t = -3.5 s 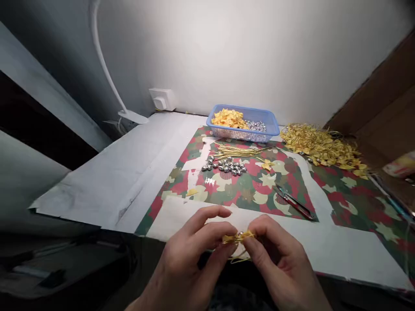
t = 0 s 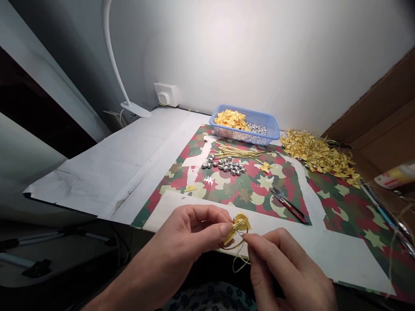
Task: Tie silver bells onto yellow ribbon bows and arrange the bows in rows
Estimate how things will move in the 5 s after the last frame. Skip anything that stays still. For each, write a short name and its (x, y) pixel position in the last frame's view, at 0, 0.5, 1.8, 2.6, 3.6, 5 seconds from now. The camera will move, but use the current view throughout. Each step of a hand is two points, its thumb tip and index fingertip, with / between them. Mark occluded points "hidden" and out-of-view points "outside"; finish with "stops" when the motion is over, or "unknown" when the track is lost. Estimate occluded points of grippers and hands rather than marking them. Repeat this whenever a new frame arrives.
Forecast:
yellow ribbon bow with silver bell: (239, 225) (239, 228) (239, 233) (239, 233) (242, 235) (246, 230)
left hand: (239, 224)/(233, 238) (239, 225)/(237, 236) (245, 235)/(238, 246) (242, 236)/(236, 245) (246, 246)/(240, 251) (242, 237)/(250, 248)
right hand: (257, 251)/(244, 243) (255, 251)/(244, 245) (255, 246)/(236, 239) (252, 245)/(236, 239) (243, 241)/(241, 239) (258, 228)/(255, 223)

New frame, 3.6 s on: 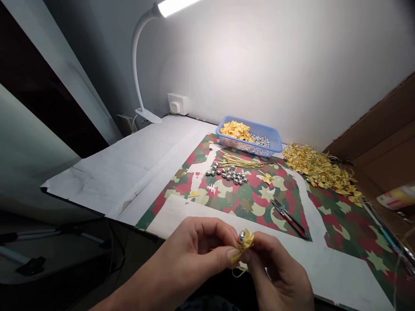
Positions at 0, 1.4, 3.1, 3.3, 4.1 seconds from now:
yellow ribbon bow with silver bell: (244, 243) (248, 238) (224, 212) (239, 235) (240, 235)
left hand: (248, 253)/(241, 257) (244, 244)/(252, 254) (219, 212)/(222, 219) (235, 231)/(237, 222) (242, 227)/(241, 235)
right hand: (244, 249)/(243, 247) (260, 237)/(257, 231) unknown

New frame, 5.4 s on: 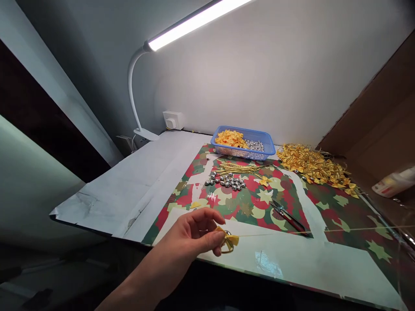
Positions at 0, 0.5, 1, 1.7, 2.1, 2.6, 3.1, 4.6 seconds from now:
yellow ribbon bow with silver bell: (229, 239) (240, 225) (239, 231) (230, 225) (231, 226) (231, 223) (236, 226) (231, 223)
left hand: (228, 230)/(224, 226) (234, 225)/(239, 239) (245, 231)/(242, 241) (230, 218)/(225, 234) (235, 221)/(227, 239) (235, 230)/(230, 246) (241, 231)/(237, 245) (225, 213)/(221, 231)

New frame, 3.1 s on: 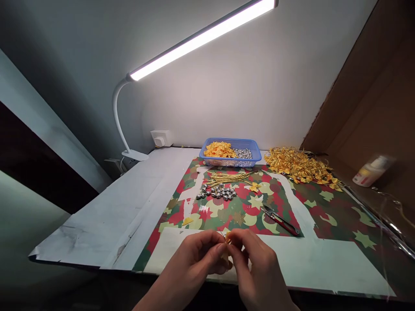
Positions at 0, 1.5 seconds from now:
left hand: (231, 243)/(229, 259) (214, 228)/(213, 247)
right hand: (235, 246)/(225, 242) (248, 227)/(242, 238)

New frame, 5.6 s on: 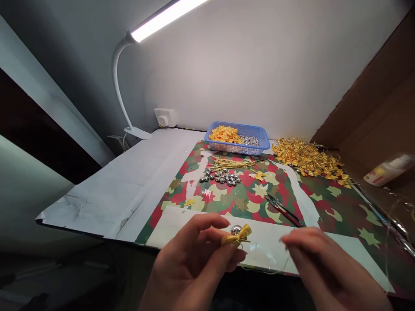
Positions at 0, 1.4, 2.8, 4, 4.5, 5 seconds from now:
yellow ribbon bow with silver bell: (237, 235) (226, 223) (232, 235) (234, 237) (245, 242) (246, 237)
red and black thread snips: (284, 211) (284, 211) hidden (266, 246) (305, 211) (311, 214)
left hand: (242, 245)/(232, 230) (226, 229)/(229, 228) (236, 247)/(230, 252) (237, 250)/(231, 250) (248, 248)/(240, 243) (230, 238)/(236, 226)
right hand: (294, 231)/(285, 231) (264, 275)/(256, 290) unknown

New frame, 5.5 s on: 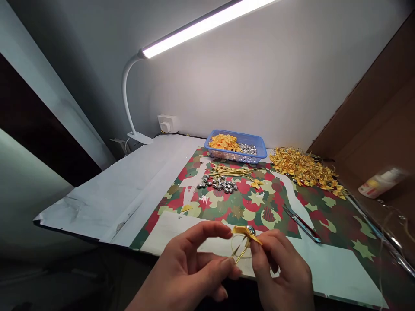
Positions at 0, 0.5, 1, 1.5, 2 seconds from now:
yellow ribbon bow with silver bell: (247, 234) (243, 237) (247, 232) (255, 235) (255, 234)
left hand: (238, 253)/(233, 234) (219, 233)/(222, 252) (231, 238)/(233, 243) (223, 244)/(208, 284) (238, 236)/(240, 232)
right hand: (255, 242)/(251, 258) (250, 247)/(246, 254) (255, 241)/(255, 265) (262, 244)/(259, 262) (265, 243)/(267, 270)

